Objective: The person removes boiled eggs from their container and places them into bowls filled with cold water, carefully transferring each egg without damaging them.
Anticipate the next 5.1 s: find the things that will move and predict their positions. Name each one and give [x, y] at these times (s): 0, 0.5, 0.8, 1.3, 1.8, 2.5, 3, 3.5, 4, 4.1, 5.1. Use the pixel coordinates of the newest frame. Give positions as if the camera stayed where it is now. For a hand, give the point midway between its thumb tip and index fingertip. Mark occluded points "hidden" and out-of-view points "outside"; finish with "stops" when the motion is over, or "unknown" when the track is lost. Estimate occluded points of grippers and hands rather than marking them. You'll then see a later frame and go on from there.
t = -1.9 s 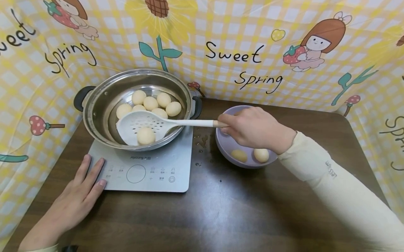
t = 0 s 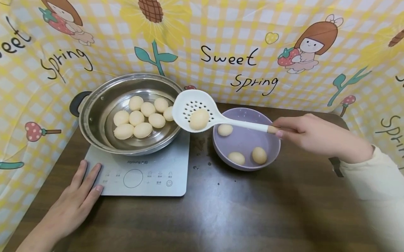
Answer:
white slotted spoon: [217, 118] [244, 123] [251, 131] [254, 136] [255, 131] [258, 126] [263, 120] [255, 120] [237, 114] [229, 115] [190, 104]
boiled egg: [199, 119] [228, 124] [235, 132] [238, 138] [235, 135] [240, 148] stops
right hand: [264, 134] [288, 142] [292, 149] [292, 152] [293, 150] [297, 146] [299, 144] [295, 142] [278, 135] [272, 135] [229, 120]

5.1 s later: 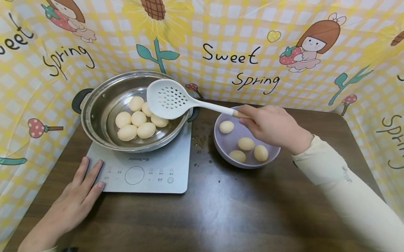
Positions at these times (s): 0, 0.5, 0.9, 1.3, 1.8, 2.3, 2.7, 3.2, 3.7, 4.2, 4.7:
white slotted spoon: [192, 102] [184, 101] [181, 109] [176, 119] [171, 123] [167, 124] [167, 123] [172, 123] [195, 117] [235, 121] [260, 130]
boiled egg: [160, 121] [160, 121] [160, 129] [150, 139] [147, 138] [140, 137] [138, 133] [142, 131] [164, 123] [206, 123] [236, 129]
right hand: [231, 118] [223, 117] [221, 120] [219, 123] [215, 127] [210, 126] [211, 125] [218, 125] [241, 125] [282, 134] [305, 148]

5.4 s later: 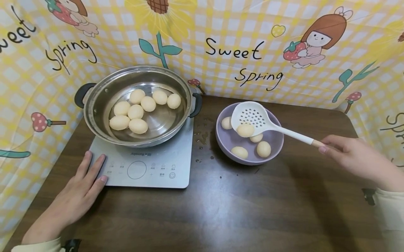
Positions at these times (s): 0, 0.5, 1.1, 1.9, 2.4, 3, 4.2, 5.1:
white slotted spoon: [270, 125] [274, 111] [267, 111] [218, 94] [192, 80] [188, 90] [186, 92] [174, 112]
boiled egg: [246, 130] [237, 132] stops
boiled egg: [174, 101] [174, 101] [174, 101] [174, 101] [174, 101] [174, 101] [169, 105] [153, 130]
right hand: [310, 147] [315, 139] [308, 138] [264, 118] [242, 98] [235, 96] [231, 88] [228, 109]

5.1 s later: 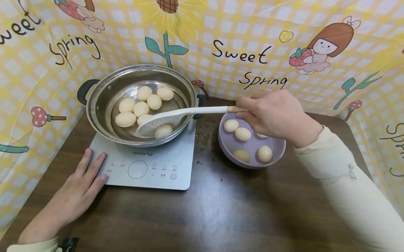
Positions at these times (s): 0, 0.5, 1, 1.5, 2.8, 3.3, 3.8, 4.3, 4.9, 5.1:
white slotted spoon: [179, 113] [169, 120] [166, 121] [170, 119] [241, 119] [260, 126] [267, 127] [272, 112] [233, 105] [211, 100]
boiled egg: [163, 132] [145, 133] [150, 132] [151, 125] [227, 118] [249, 125] [249, 139] [249, 133] stops
right hand: [234, 112] [220, 118] [214, 121] [220, 121] [294, 135] [307, 148] [307, 149] [310, 140] [277, 133] [259, 127]

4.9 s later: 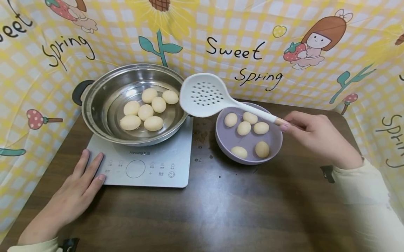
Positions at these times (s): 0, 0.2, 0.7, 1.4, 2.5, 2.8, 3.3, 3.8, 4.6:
white slotted spoon: [228, 102] [206, 98] [177, 100] [169, 111] [164, 119] [164, 118] [171, 116] [194, 112] [242, 122]
boiled egg: [153, 123] [153, 123] [153, 123] [151, 131] [138, 132] [136, 124] [144, 119] [179, 105] [229, 117]
right hand: [273, 128] [254, 123] [225, 116] [216, 118] [213, 124] [213, 124] [220, 122] [245, 123] [289, 143]

